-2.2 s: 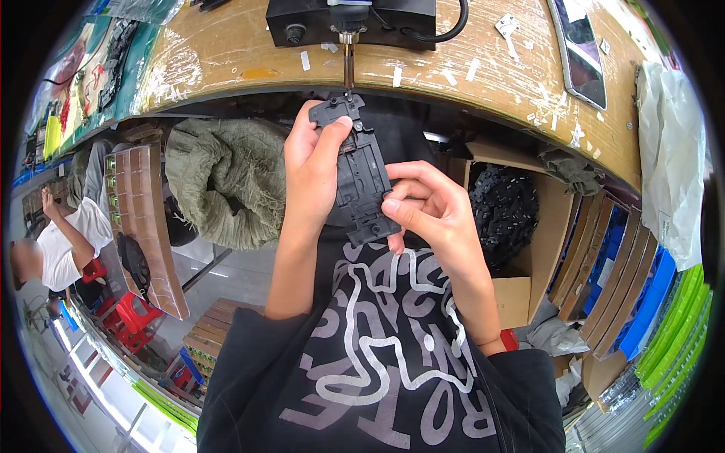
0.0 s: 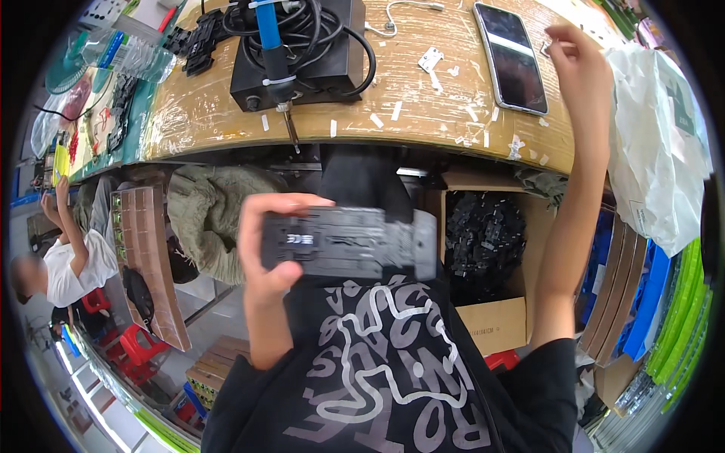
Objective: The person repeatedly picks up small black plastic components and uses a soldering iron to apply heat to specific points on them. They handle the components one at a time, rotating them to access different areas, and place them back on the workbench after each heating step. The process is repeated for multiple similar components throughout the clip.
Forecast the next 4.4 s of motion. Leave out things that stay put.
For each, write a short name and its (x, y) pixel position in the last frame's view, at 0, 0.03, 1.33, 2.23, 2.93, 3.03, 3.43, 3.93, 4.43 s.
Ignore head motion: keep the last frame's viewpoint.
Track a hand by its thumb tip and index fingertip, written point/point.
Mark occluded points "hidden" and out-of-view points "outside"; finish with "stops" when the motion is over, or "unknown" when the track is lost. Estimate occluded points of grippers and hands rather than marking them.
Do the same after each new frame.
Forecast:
black plastic toy car chassis: (349, 242) (360, 246) (387, 253) (335, 267) (337, 262) (336, 261) (320, 241) (313, 207) (313, 211)
small silver metal clip: (546, 46) (545, 50) (426, 206) (368, 227) (371, 219) (370, 216) (336, 186) (310, 152) (308, 154)
left hand: (291, 278)/(280, 194) (305, 275)/(295, 193) (382, 217)/(416, 236) (325, 220)/(376, 263) (341, 219)/(374, 243) (345, 218)/(373, 235) (322, 204)/(331, 197) (306, 171)/(307, 167) (305, 171)/(307, 168)
right hand: (558, 41)/(553, 30) (552, 52)/(547, 39) (429, 211)/(430, 198) (370, 232)/(379, 219) (371, 223)/(377, 205) (370, 222)/(377, 202) (345, 200)/(346, 172) (330, 231)/(332, 203) (329, 233)/(331, 204)

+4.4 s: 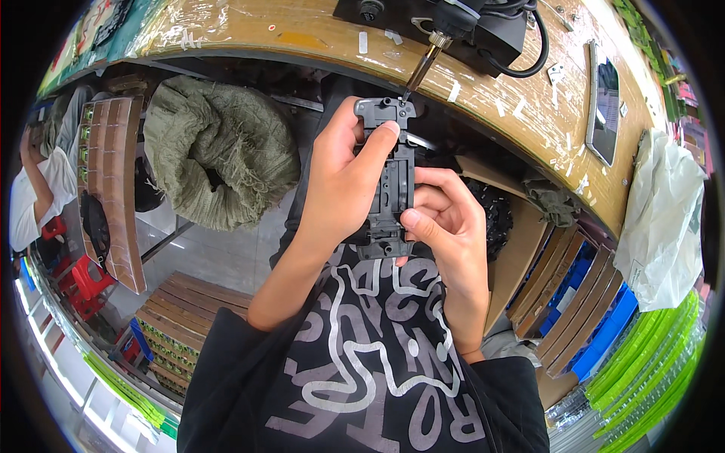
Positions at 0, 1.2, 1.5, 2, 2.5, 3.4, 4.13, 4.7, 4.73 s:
black plastic toy car chassis: hidden hidden hidden hidden hidden outside (174, 51) (361, 216) (366, 222)
left hand: (393, 125)/(393, 121) (391, 114)/(395, 106) (392, 112)/(391, 109) (391, 117)/(390, 115) (388, 127)/(382, 122) outside (147, 90)/(161, 54) (351, 207)/(346, 162) (360, 211)/(357, 168)
right hand: (405, 214)/(406, 175) (406, 199)/(404, 164) (408, 197)/(406, 163) (405, 199)/(403, 164) (404, 203)/(404, 173) (566, 214)/(568, 204) (627, 152)/(627, 144) (633, 131)/(636, 128) (636, 132)/(640, 129)

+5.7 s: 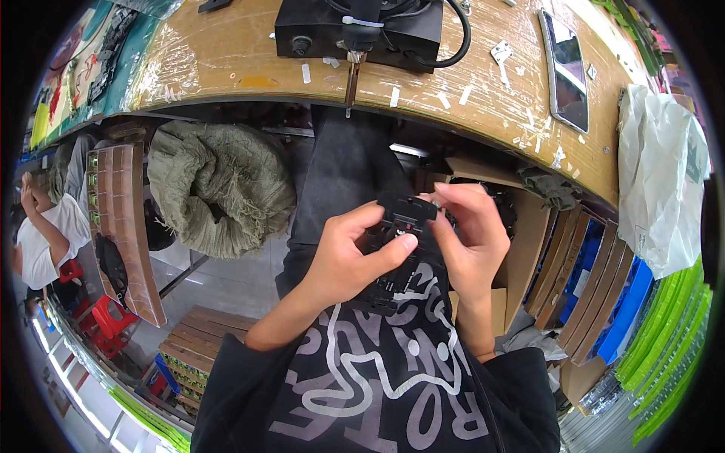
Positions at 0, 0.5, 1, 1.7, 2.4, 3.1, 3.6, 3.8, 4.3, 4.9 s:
black plastic toy car chassis: (397, 251) (392, 246) (392, 243) (383, 235) (348, 190) (348, 187) (354, 176) (349, 182) stops
small silver metal clip: (436, 204) (451, 200) (422, 224) (422, 219) (350, 127) (350, 119) hidden hidden hidden hidden
left hand: (413, 241)/(417, 218) (416, 240)/(415, 215) (416, 250)/(412, 225) (405, 232)/(404, 213) (345, 147)/(345, 143) (344, 139)/(343, 135) (352, 128)/(352, 123) (344, 133)/(344, 128) (343, 130)/(343, 124) (340, 129)/(344, 121)
right hand: (430, 213)/(436, 197) (451, 208)/(457, 193) (429, 229)/(435, 217) (426, 223)/(424, 213) (371, 211)/(374, 184) (368, 212)/(373, 182) (372, 199)/(374, 172) stops

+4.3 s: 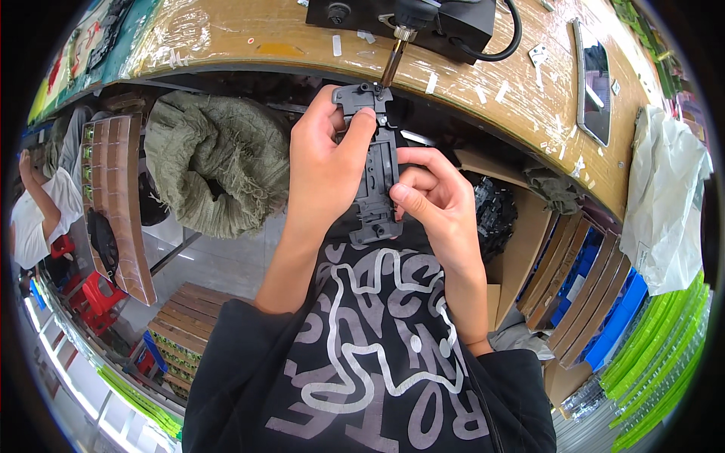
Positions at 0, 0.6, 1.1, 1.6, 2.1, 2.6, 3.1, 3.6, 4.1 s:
black plastic toy car chassis: (372, 165) (370, 166) (373, 172) (453, 170) hidden hidden hidden hidden hidden
black plastic toy car chassis: hidden hidden hidden outside outside outside (166, 71) (272, 201) (433, 225)
small silver metal clip: hidden hidden hidden hidden hidden hidden hidden (623, 90) (498, 221)
left hand: (370, 111)/(371, 105) (368, 110)/(371, 102) (373, 119)/(373, 115) (280, 80)/(272, 73) outside outside (117, 105)/(118, 73) (237, 181)/(242, 112) (402, 224)/(377, 176)
right hand: (394, 189)/(396, 159) (393, 190)/(395, 159) (396, 200)/(399, 167) (464, 183)/(471, 176) (520, 210)/(520, 201) (632, 71)/(633, 65) (632, 71)/(631, 71) (629, 106)/(635, 99) (503, 228)/(530, 210)

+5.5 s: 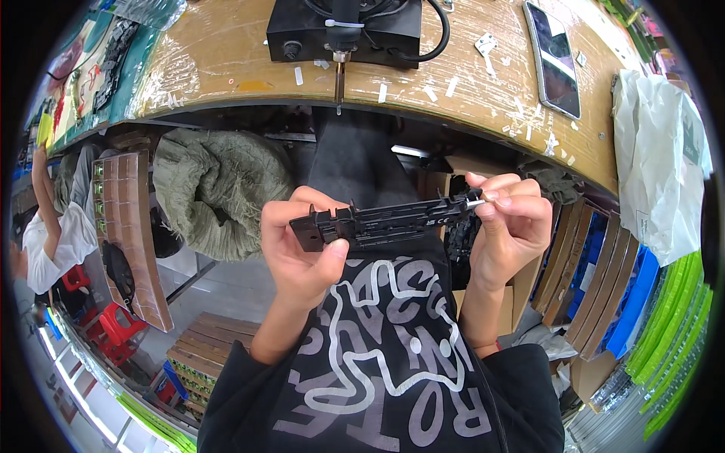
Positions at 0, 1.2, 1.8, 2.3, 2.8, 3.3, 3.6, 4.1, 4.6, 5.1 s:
black plastic toy car chassis: (383, 222) (380, 233) (346, 255) (351, 210) (342, 180) (343, 181) (342, 180) (343, 181) (339, 174) (344, 175)
small silver metal clip: (475, 203) (464, 204) (419, 221) (358, 151) (343, 116) (343, 115) (344, 116) (343, 116) hidden hidden
left hand: (342, 243)/(307, 211) (351, 265)/(308, 236) (371, 207)/(405, 235) (351, 175)/(356, 166) (341, 142)/(339, 133) (341, 141)/(339, 133) (340, 143)/(338, 134) (337, 142)/(337, 133) (337, 137)/(337, 127) (338, 134)/(338, 126)
right hand: (472, 202)/(500, 201) (461, 204)/(485, 189) (419, 216)/(421, 204) (386, 187)/(401, 145) (366, 215)/(363, 179) (368, 216)/(365, 179) (368, 217)/(365, 180) (369, 217)/(366, 179) (364, 209)/(362, 173) (370, 206)/(365, 171)

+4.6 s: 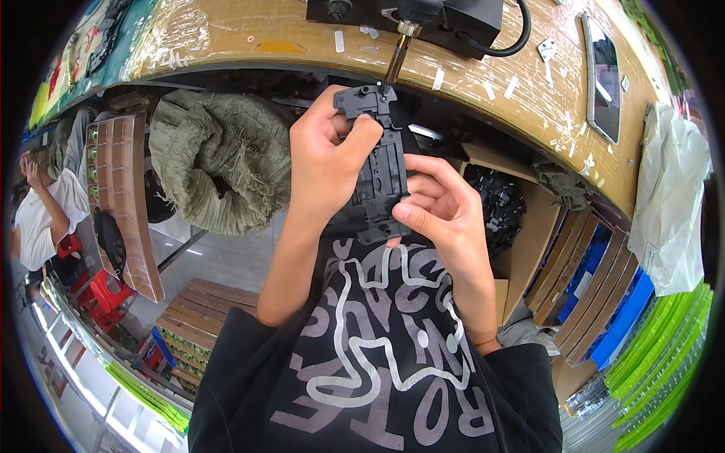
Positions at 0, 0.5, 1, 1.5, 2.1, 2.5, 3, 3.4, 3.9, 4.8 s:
black plastic toy car chassis: hidden hidden hidden hidden outside outside hidden (127, 31) (426, 210) (456, 236)
small silver metal clip: hidden hidden hidden hidden hidden hidden hidden hidden (635, 112) (505, 213)
left hand: (373, 118)/(374, 107) (375, 115)/(376, 105) (377, 114)/(378, 105) (377, 111)/(378, 105) (243, 1)/(244, 4) outside unknown
right hand: (398, 206)/(396, 162) (406, 204)/(401, 161) (407, 203)/(402, 159) (407, 199)/(404, 156) (483, 207)/(489, 205) (542, 208)/(540, 194) (633, 100)/(634, 95) (634, 94)/(633, 89) (644, 125)/(642, 117) (510, 217)/(523, 208)

